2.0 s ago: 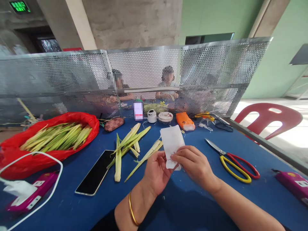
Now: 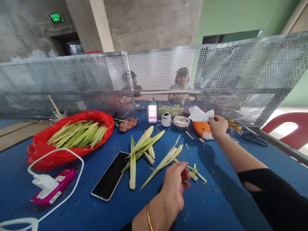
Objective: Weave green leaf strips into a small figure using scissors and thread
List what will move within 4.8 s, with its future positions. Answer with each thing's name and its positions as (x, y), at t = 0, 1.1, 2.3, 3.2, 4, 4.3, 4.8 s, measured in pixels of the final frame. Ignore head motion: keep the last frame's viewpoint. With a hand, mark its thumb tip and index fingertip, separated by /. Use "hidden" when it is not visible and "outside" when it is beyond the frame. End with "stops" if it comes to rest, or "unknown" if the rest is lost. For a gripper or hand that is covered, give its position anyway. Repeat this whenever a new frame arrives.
pale tapered husk leaf: hidden hidden (194, 160) (195, 154) (199, 157) (202, 159) (189, 154)
left hand: (187, 163)/(187, 163) (183, 166)/(187, 171) (200, 162)/(199, 169) (206, 171)/(203, 172) (209, 174)/(205, 176) (202, 168)/(200, 176) (193, 162)/(191, 169)

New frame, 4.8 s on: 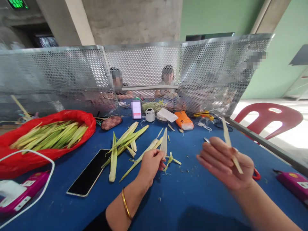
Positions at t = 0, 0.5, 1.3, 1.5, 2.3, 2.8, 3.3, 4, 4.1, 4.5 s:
pale tapered husk leaf: (164, 144) (176, 151) (178, 154) (168, 148) (168, 147) (173, 145) (170, 145) (173, 144) (173, 144) (175, 145)
narrow pale husk strip: (230, 145) (188, 134) stops
left hand: (168, 151)/(167, 156) (178, 157)/(179, 164) (180, 160)/(180, 162) (173, 156)/(174, 156) (176, 156)/(175, 157) (182, 158)/(182, 157) (175, 155)/(177, 157) (176, 156)/(178, 158) (176, 156)/(180, 158) (182, 159)/(182, 160)
right hand: (219, 141)/(220, 155) (179, 150)/(181, 149) (178, 151)/(181, 158) (179, 158)/(170, 154) (178, 161)/(174, 162) (178, 157)/(182, 157) (180, 158)/(177, 157) (178, 157)/(179, 161) (178, 157)/(179, 160) (179, 157)/(182, 159)

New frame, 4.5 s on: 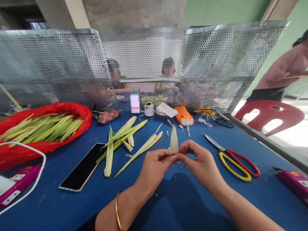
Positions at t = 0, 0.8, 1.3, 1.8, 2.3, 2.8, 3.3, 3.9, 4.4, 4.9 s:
pale tapered husk leaf: (174, 141) (169, 141) (169, 141) (166, 142) (159, 147) (157, 143) (160, 144) (165, 145) (166, 143) (170, 143)
left hand: (181, 156)/(181, 157) (175, 152)/(178, 154) (173, 150)/(179, 152) (172, 151)/(175, 151) (171, 149)/(173, 154) (166, 146)/(170, 151) (169, 146)/(169, 150) (174, 150)/(175, 155) (177, 152)/(178, 155) (179, 157)/(179, 157)
right hand: (178, 153)/(181, 155) (180, 153)/(176, 154) (176, 155)/(176, 152) (174, 152)/(181, 155) (175, 157)/(171, 155) (176, 160)/(165, 155) (179, 161)/(172, 160) (175, 162)/(171, 165) (174, 157)/(177, 152) (175, 157)/(184, 155)

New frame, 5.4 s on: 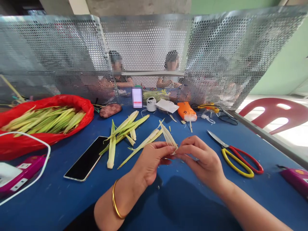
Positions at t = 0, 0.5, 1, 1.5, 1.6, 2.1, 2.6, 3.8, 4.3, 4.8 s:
left hand: (178, 148)/(177, 149) (179, 148)/(179, 148) (184, 153)/(183, 151) (178, 149)/(179, 149) (178, 150)/(178, 149) (179, 148)/(181, 149) (178, 149)/(179, 150) (178, 149)/(181, 148) (177, 148)/(179, 149) (177, 148)/(179, 146)
right hand: (180, 152)/(175, 156) (179, 148)/(180, 152) (180, 149)/(183, 146) (182, 148)/(181, 152) (181, 151)/(178, 154) (181, 147)/(181, 153) (182, 150)/(177, 153) (180, 148)/(180, 150) stops

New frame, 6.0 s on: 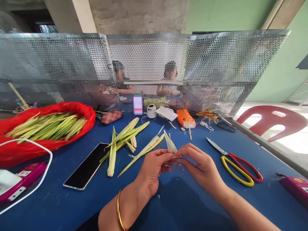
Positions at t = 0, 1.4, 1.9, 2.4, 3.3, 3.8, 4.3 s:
pale tapered husk leaf: (170, 144) (170, 146) (173, 145) (174, 147) (176, 147) (173, 147) (178, 150)
left hand: (175, 154)/(175, 154) (175, 156)/(174, 156) (176, 154)/(176, 155) (178, 155)/(179, 159) (180, 155)/(181, 156) (176, 153)/(176, 158) (178, 155)/(180, 157)

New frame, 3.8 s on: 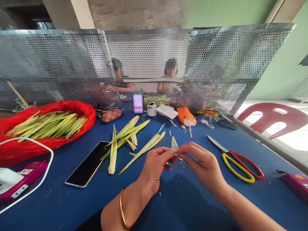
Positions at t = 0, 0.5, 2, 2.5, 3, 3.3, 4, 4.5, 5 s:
pale tapered husk leaf: (174, 145) (179, 148) (180, 152) (174, 150) (162, 143) (163, 152) (166, 150) (170, 149) (166, 149)
left hand: (177, 151)/(177, 155) (179, 153)/(181, 155) (180, 155)/(179, 156) (176, 150)/(175, 154) (166, 145)/(164, 147) (167, 146)/(167, 152) (166, 149)/(168, 151) (169, 150)/(172, 151) (166, 149)/(168, 151)
right hand: (180, 153)/(177, 157) (181, 151)/(182, 154) (181, 152)/(183, 149) (178, 157)/(175, 157) (166, 148)/(165, 153) (166, 155)/(165, 159) (168, 150)/(169, 155) (170, 147)/(172, 142) (170, 150)/(168, 152)

